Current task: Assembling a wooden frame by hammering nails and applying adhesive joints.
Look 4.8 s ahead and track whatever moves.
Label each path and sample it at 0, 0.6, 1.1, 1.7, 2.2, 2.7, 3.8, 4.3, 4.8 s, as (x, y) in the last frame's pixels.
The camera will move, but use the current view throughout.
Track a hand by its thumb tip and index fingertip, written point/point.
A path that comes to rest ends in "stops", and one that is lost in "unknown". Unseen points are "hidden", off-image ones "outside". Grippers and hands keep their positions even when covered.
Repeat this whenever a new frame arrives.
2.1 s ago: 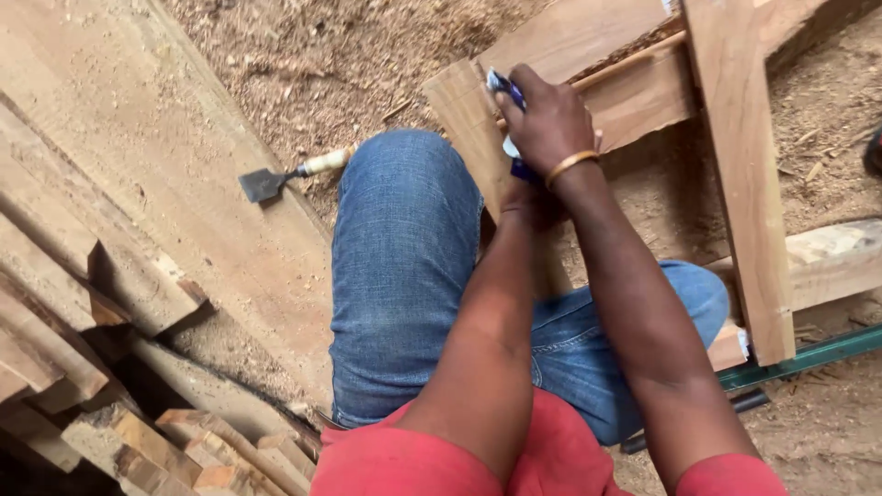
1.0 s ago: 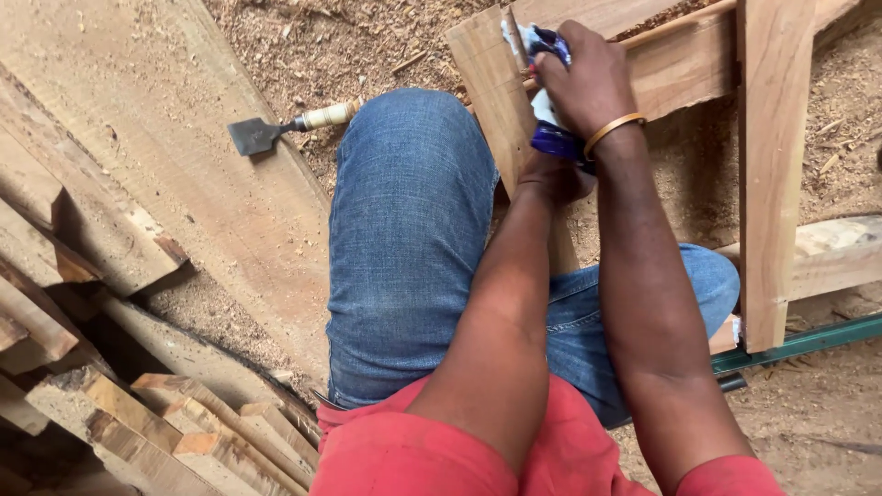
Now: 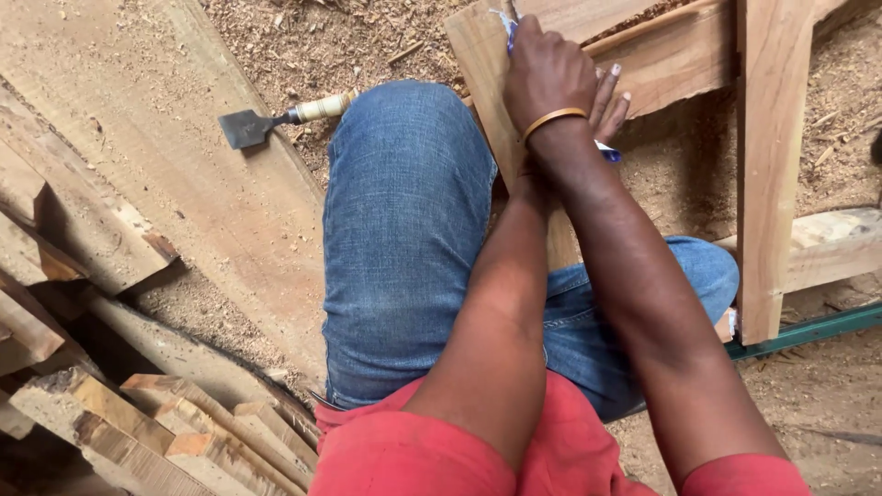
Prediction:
blue and white glue pouch: (549, 94) (587, 123) (557, 115) (529, 83) (609, 112) (554, 108) (583, 126) (552, 120) (541, 105)
left hand: (603, 154)/(616, 110) (602, 173)/(608, 164) (595, 175)/(596, 164) (597, 160)/(595, 127) (606, 150)/(625, 123) (593, 170)/(592, 164) (590, 159)/(602, 139) (596, 172)/(590, 148) (602, 165)/(597, 141)
right hand: (526, 49)/(536, 50) (582, 79)/(585, 69) (557, 72)/(558, 69) (524, 34)/(541, 36) (590, 68)/(606, 50) (539, 48)/(553, 32) (572, 89)/(577, 72) (542, 71)/(555, 60) (543, 62)/(546, 50)

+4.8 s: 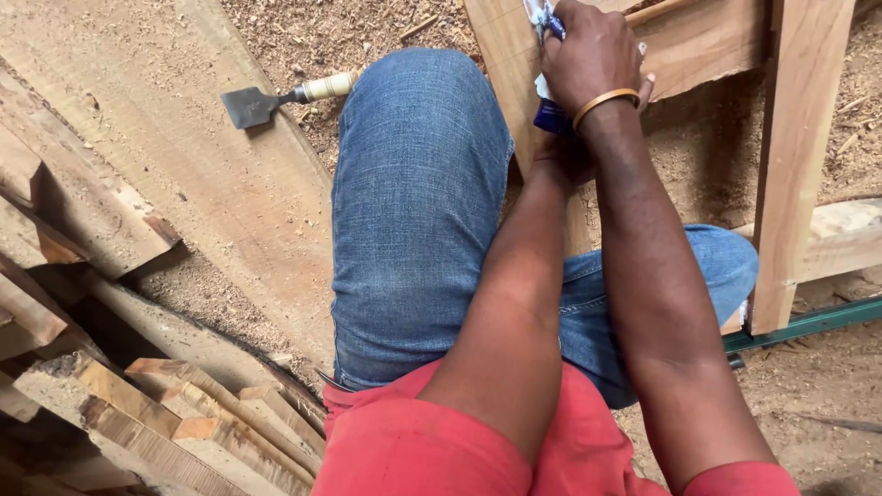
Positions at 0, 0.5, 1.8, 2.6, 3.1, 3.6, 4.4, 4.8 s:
blue and white glue pouch: (550, 80) (564, 88) (693, 256) outside outside outside outside outside
left hand: (609, 145)/(604, 120) (606, 145)/(610, 134) (637, 154)/(667, 93) (715, 19)/outside outside outside outside outside
right hand: (554, 34)/(557, 21) (565, 29)/(579, 15) (765, 220)/(772, 201) (665, 76)/(693, 24) (520, 107)/(546, 29) (533, 49)/outside (522, 97)/(606, 13) (605, 10)/outside

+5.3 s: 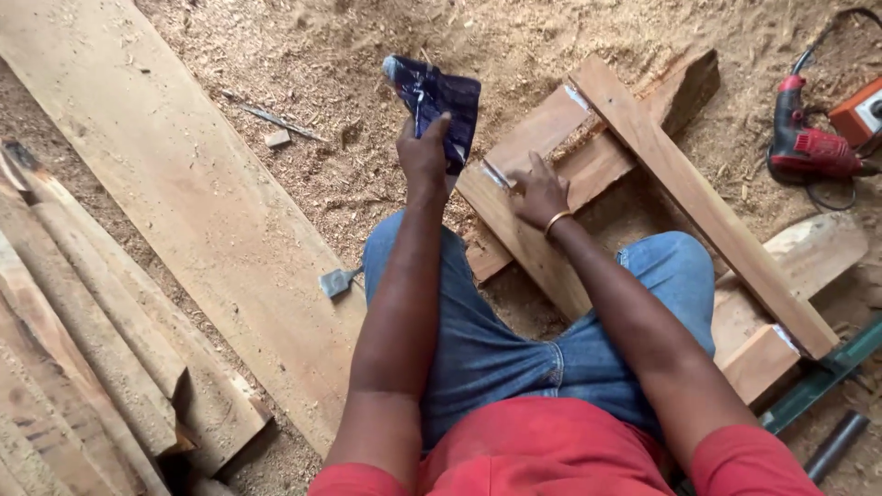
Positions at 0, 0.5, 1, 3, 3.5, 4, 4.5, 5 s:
blue and white glue pouch: (437, 105) (439, 107) (440, 107) outside outside stops
left hand: (446, 118)/(442, 113) (446, 122)/(440, 117) (446, 123)/(440, 118) (616, 325)/(626, 316) (611, 336)/(619, 326) (604, 331)/(609, 316) (611, 339)/(615, 324) (643, 319)/(662, 302)
right hand: (512, 199)/(508, 186) (476, 192)/(479, 160) (508, 190)/(511, 145) outside outside (679, 468)/(699, 451) (668, 493)/(696, 472) (658, 494)/(692, 484)

